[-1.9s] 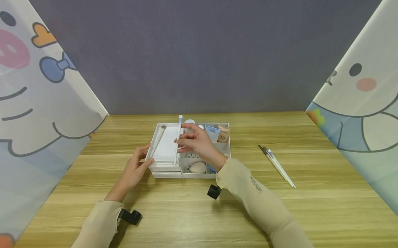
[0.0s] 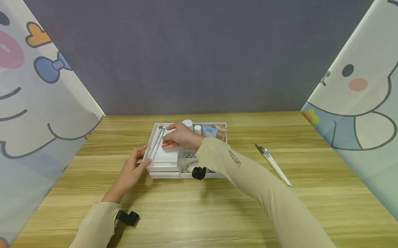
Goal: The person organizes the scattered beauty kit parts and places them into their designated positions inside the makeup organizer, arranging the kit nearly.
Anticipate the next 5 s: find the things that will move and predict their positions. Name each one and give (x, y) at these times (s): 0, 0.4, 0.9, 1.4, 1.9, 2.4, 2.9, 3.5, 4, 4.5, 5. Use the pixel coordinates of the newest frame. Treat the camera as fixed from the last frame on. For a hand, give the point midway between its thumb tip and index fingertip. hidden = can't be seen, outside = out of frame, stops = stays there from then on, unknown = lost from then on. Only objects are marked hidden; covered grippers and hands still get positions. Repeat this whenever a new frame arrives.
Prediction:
right hand: (161, 135) (160, 134) (160, 132) (166, 136) (180, 146) (198, 151) (218, 152) (241, 146) (260, 145) (268, 148) (268, 153)

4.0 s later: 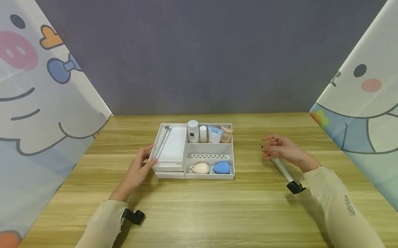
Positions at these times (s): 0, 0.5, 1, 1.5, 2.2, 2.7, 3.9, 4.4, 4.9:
beige makeup brush with dark ferrule: (276, 164) (276, 164) (274, 164) (264, 164) (265, 167) (267, 167) (258, 166) (253, 164) (248, 162)
right hand: (266, 146) (275, 150) (274, 155) (265, 161) (262, 166) (264, 165) (259, 158) (254, 155) (252, 152)

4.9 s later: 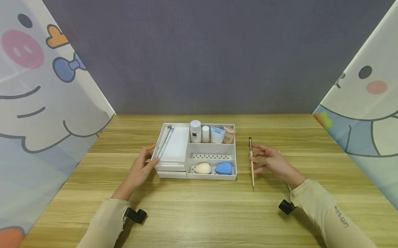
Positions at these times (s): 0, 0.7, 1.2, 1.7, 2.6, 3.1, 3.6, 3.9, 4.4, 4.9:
beige makeup brush with dark ferrule: (252, 162) (242, 156) (232, 153) (222, 150) (205, 143) (195, 138) (185, 133) (180, 135) (173, 136) (173, 139)
right hand: (254, 153) (245, 148) (234, 144) (224, 142) (205, 133) (195, 128) (185, 123) (179, 125) (172, 129) (171, 132)

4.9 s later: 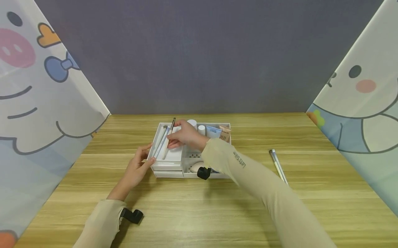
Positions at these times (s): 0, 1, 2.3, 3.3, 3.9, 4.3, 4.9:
right hand: (167, 132) (165, 131) (189, 142) (223, 152) (252, 150) (264, 154) (276, 159)

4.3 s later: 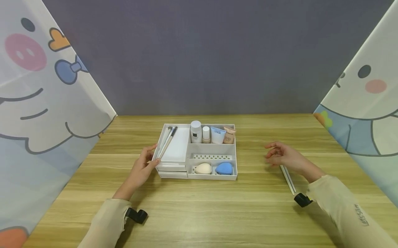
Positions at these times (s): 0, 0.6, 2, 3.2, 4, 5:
white makeup brush with brown bristles: (285, 174) (285, 174) (277, 174) (268, 166) (255, 157) (237, 154)
right hand: (269, 155) (281, 161) (272, 168) (267, 156) (258, 147) (238, 144)

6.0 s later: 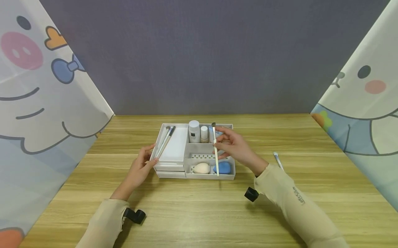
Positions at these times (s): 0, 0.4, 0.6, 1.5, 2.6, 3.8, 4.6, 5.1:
white makeup brush with brown bristles: (216, 149) (207, 148) (204, 146) (186, 141) (173, 137) (168, 143) stops
right hand: (214, 137) (205, 135) (202, 133) (184, 127) (173, 125) (172, 128) (171, 130) (181, 134)

